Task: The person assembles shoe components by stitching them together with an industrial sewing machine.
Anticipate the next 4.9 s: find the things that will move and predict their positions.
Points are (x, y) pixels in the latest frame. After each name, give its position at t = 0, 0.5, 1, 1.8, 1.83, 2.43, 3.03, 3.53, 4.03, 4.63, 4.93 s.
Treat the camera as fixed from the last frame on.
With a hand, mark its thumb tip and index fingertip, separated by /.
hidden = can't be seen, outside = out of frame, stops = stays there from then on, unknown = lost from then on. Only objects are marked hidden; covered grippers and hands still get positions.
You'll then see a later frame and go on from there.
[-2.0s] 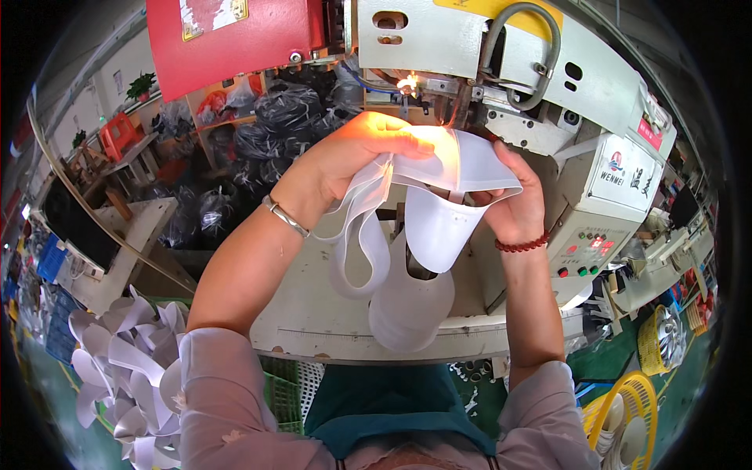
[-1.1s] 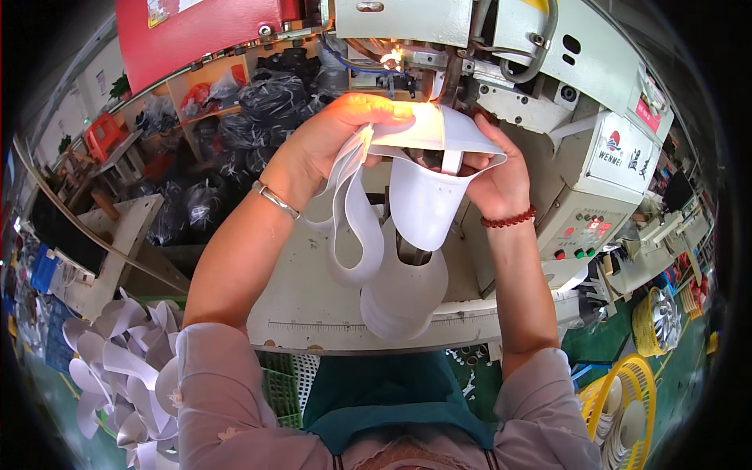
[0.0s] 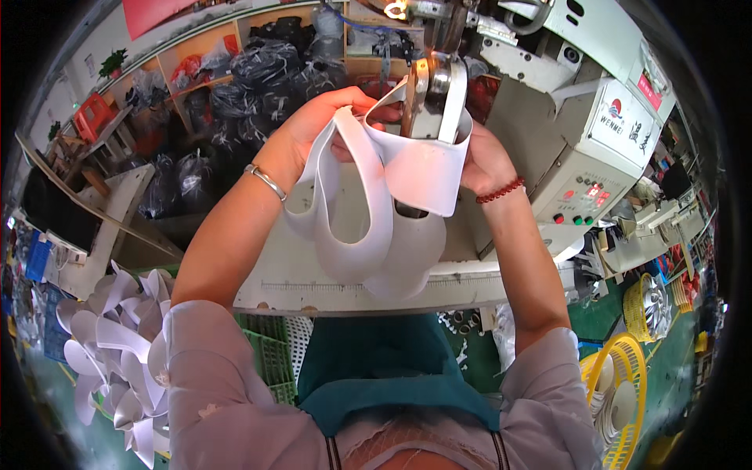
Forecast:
white shoe upper: (423, 162) (431, 193) (418, 181) (442, 167) (442, 166) (438, 164) (425, 170) (424, 171) (427, 171) (420, 166) (431, 163)
white shoe upper: (357, 211) (336, 221) (365, 233) (331, 258) (331, 258) (365, 275) (390, 288) (392, 289) (396, 294) (372, 295) (347, 299)
white shoe upper: (313, 200) (317, 222) (349, 247) (313, 268) (313, 267) (308, 245) (318, 268) (317, 271) (319, 274) (303, 269) (272, 253)
left hand: (373, 97)/(396, 114) (381, 128)/(391, 137) (392, 161)/(392, 167) (431, 216)/(420, 223) (429, 215)/(418, 221) (408, 199)/(422, 195) (427, 217)/(433, 211) (427, 220)/(432, 215) (427, 223)/(434, 220) (399, 214)/(413, 215) (378, 226)/(380, 210)
right hand: (452, 111)/(432, 111) (453, 131)/(435, 136) (442, 127)/(434, 122) (423, 100)/(424, 115) (422, 100)/(423, 116) (483, 117)/(468, 109) (463, 164)/(459, 168) (466, 163)/(456, 173) (468, 168)/(459, 184) (459, 186)/(452, 181) (453, 183)/(459, 179)

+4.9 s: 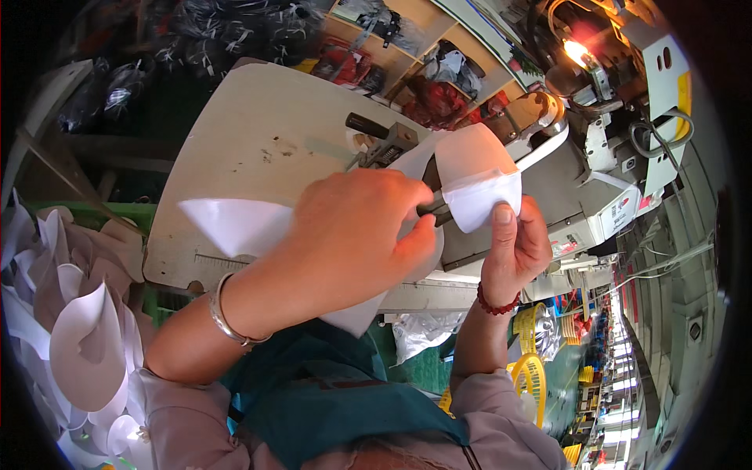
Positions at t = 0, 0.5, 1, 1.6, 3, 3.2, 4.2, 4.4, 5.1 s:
white shoe upper: (477, 176) (456, 168) (430, 173) (410, 214) (373, 219) (373, 219) (455, 252) stops
white shoe upper: (350, 308) (362, 282) (353, 225) (341, 205) (325, 203) (320, 197) (375, 302) (404, 289) (524, 197)
white shoe upper: (241, 223) (311, 302) (323, 252) (311, 224) (286, 222) (278, 210) (375, 246) (326, 208) (430, 247)
left hand: (417, 228)/(413, 206) (433, 194)/(439, 191) (431, 158)/(430, 164) (419, 136)/(416, 150) (392, 141)/(381, 146) (394, 138)/(381, 143) (446, 96)/(405, 163) (361, 34)/(342, 107) (530, 190)/(498, 178)
right hand: (496, 206)/(499, 204) (482, 217)/(511, 193) (489, 178)/(479, 168) (478, 186)/(462, 169) (434, 219)/(436, 197) (457, 198)/(458, 173) (381, 281)/(371, 254) (420, 296)/(412, 285) (550, 198)/(533, 186)

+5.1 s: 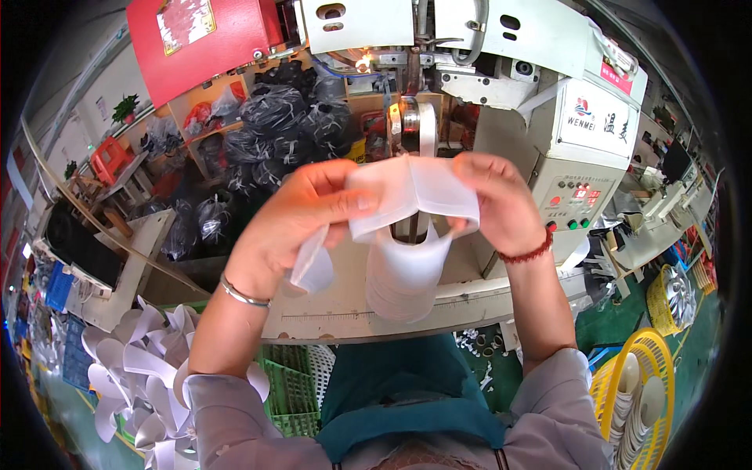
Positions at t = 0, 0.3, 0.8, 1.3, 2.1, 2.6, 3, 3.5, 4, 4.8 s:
white shoe upper: (411, 194) (413, 156) (420, 155) (416, 158) (411, 159) (412, 161) (412, 172) (412, 200) (413, 204) (408, 257)
white shoe upper: (311, 261) (324, 194) (348, 197) (345, 198) (344, 197) (343, 197) (350, 201) (347, 229) (330, 249) (350, 252)
left hand: (377, 195)/(373, 198) (379, 124)/(361, 126) (375, 123)/(374, 124) (367, 124)/(369, 124) (373, 115)/(366, 125) (371, 112)/(364, 126) (365, 111)/(361, 127) (375, 138)/(380, 153) (391, 181)/(393, 185) (394, 216)/(398, 188)
right hand: (457, 174)/(438, 176) (466, 115)/(456, 125) (463, 108)/(463, 123) (458, 105)/(454, 116) (454, 107)/(448, 113) (452, 110)/(444, 112) (449, 123)/(436, 120) (438, 142)/(422, 146) (435, 168)/(425, 177) (434, 188)/(430, 181)

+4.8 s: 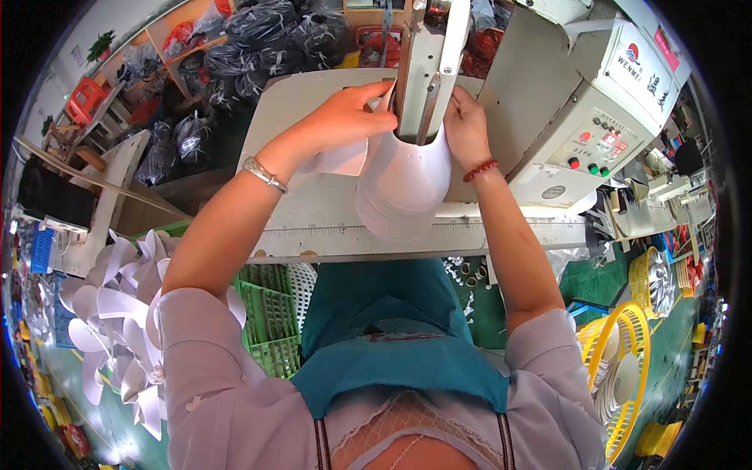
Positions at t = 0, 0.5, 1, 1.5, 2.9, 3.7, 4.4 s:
white shoe upper: (338, 157) (320, 170) (362, 184) (444, 76) (428, 49) (424, 58) (418, 113)
left hand: (394, 118)/(400, 90) (328, 74)/(342, 112) (336, 46)/(356, 110) (388, 52)/(402, 47) outside outside (393, 21)/(413, 35)
right hand: (441, 96)/(436, 89) (449, 118)/(445, 93) (384, 174)/(391, 169) (498, 65)/(477, 64) (480, 5)/(487, 16) (475, 12)/(462, 9) (467, 53)/(444, 49)

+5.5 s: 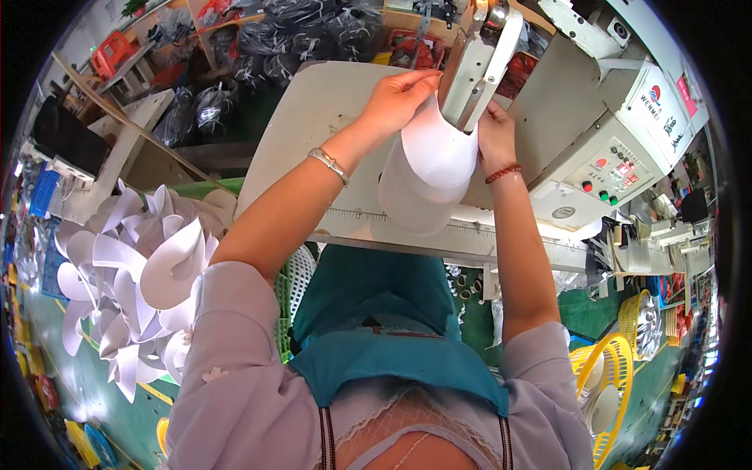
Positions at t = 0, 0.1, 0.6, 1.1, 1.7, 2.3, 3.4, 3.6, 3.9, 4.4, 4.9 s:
white shoe upper: (172, 268) (172, 268) (172, 268) (172, 268) (179, 254) (219, 277) (223, 296) (214, 314) (248, 338) (336, 229) (380, 194)
white shoe upper: hidden hidden hidden hidden hidden (227, 224) (205, 241) (243, 252) (240, 247) (274, 253) (274, 253)
left hand: (434, 81)/(441, 77) (433, 92)/(438, 85) (413, 163)/(432, 135) (278, 207)/(278, 189) (190, 268)/(184, 253) (212, 241)/(216, 227) (223, 260)/(226, 250) (244, 244)/(239, 247) (235, 230)/(232, 234) (301, 240)/(294, 193) (386, 226)/(385, 165)
right hand: (474, 100)/(466, 96) (477, 104)/(469, 99) (481, 131)/(485, 110) (445, 200)/(449, 181) (204, 229)/(211, 221) (285, 291)/(276, 280) (261, 256)/(267, 243) (270, 299)/(268, 294) (322, 369)/(315, 361) (382, 202)/(395, 198) (409, 199)/(406, 176)

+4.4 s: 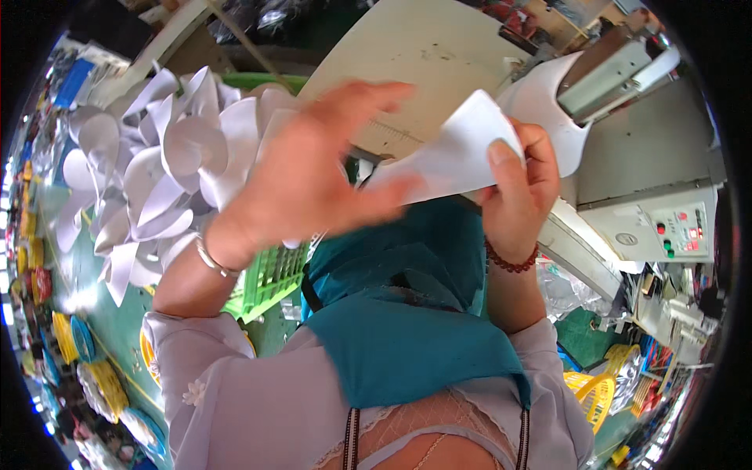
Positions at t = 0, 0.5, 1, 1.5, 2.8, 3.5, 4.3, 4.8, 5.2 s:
white shoe upper: (458, 153) (526, 134) (605, 148) (692, 108) (643, 50) (635, 49) (588, 73) (593, 79) (573, 91)
left hand: (378, 153)/(392, 93) (492, 173)/(523, 104) (592, 107)/(568, 112) (658, 72)/(631, 52) unknown
right hand: (494, 144)/(507, 145) (524, 154)/(522, 126) (610, 134)/(588, 77) (684, 109)/(675, 101) (664, 54)/(657, 49) (661, 55)/(655, 48) (621, 60)/(604, 42) (623, 73)/(604, 53) (619, 72)/(602, 68)

